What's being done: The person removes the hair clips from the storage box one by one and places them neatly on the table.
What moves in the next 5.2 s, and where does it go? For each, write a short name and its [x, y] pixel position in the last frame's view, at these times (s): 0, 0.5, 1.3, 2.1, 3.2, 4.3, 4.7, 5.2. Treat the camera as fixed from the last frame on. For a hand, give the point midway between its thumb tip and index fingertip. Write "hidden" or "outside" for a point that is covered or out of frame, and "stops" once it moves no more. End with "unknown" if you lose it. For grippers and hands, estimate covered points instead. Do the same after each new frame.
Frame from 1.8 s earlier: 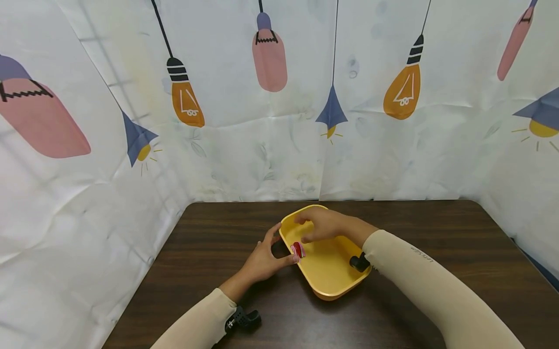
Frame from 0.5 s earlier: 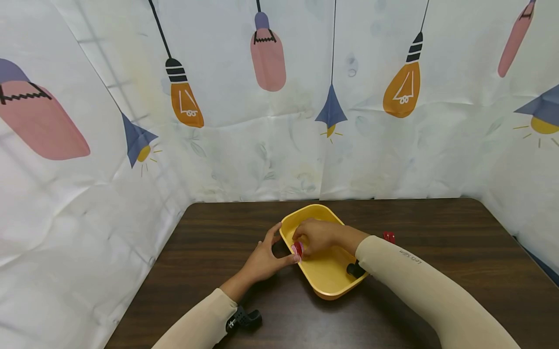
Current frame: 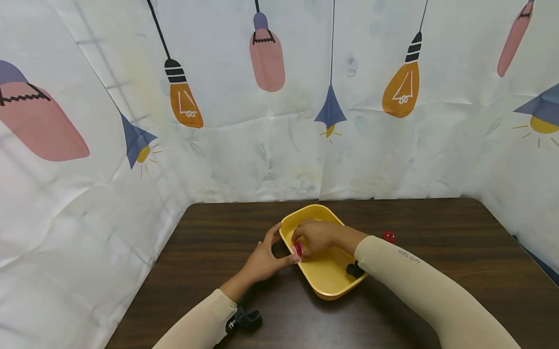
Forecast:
red hair clip: [299, 248] [299, 249] [298, 242] [305, 226] [327, 217] [354, 214] [363, 216] [374, 217]
right hand: [290, 253] [290, 256] [289, 246] [296, 233] [318, 222] [346, 219] [354, 219] [366, 220]

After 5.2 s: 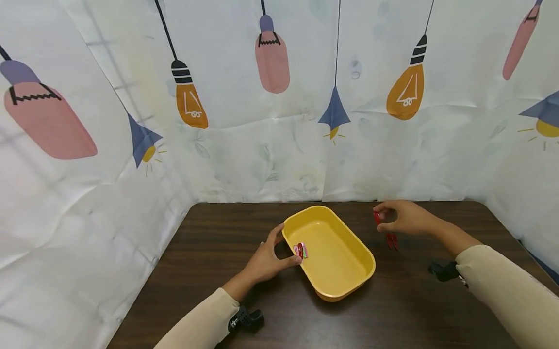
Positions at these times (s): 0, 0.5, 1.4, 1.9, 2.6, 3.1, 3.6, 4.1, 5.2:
red hair clip: [377, 219] [389, 221] [400, 233] [401, 238] [400, 240] stops
right hand: [369, 222] [381, 223] [392, 235] [394, 240] [393, 244] [392, 245] [387, 232] [375, 223] [347, 218]

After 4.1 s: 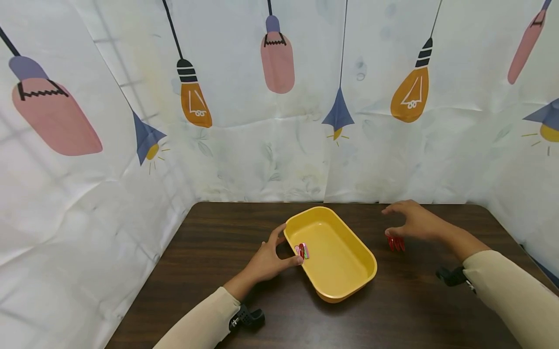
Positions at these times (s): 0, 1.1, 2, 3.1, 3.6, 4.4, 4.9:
right hand: [378, 225] [349, 219] [331, 218] [311, 223] [303, 229] [295, 241] [295, 249]

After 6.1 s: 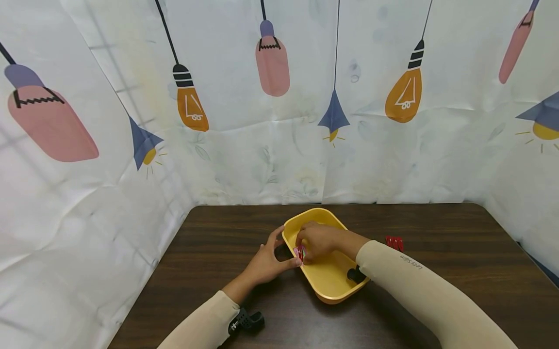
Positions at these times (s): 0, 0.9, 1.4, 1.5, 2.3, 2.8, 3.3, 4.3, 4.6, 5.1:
green hair clip: [303, 251] [303, 245] [305, 238] [307, 237] [319, 227] [329, 221] [339, 218] [360, 219] [366, 219] [378, 219]
right hand: [293, 259] [294, 250] [296, 243] [298, 242] [310, 232] [320, 226] [329, 223] [351, 223] [356, 222] [370, 222]

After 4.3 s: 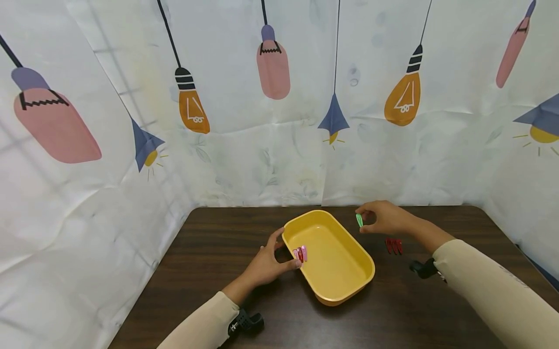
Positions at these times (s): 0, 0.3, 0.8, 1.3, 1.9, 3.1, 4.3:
green hair clip: [360, 221] [366, 221] [377, 220] [388, 224] [397, 229] [404, 243] [404, 247]
right hand: [350, 224] [356, 224] [370, 224] [380, 227] [389, 231] [397, 248] [392, 235]

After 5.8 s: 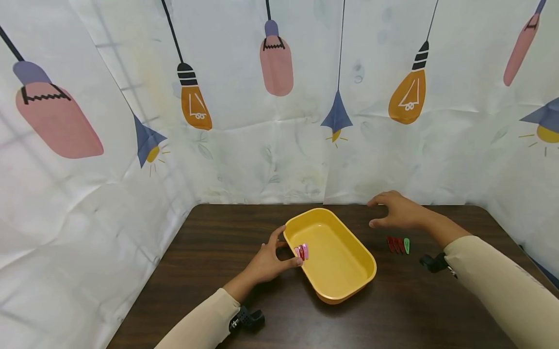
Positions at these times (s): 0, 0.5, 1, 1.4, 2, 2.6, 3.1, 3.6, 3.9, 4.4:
right hand: [362, 217] [348, 216] [339, 217] [331, 217] [317, 220] [306, 225] [300, 234] [297, 243] [298, 248] [298, 255]

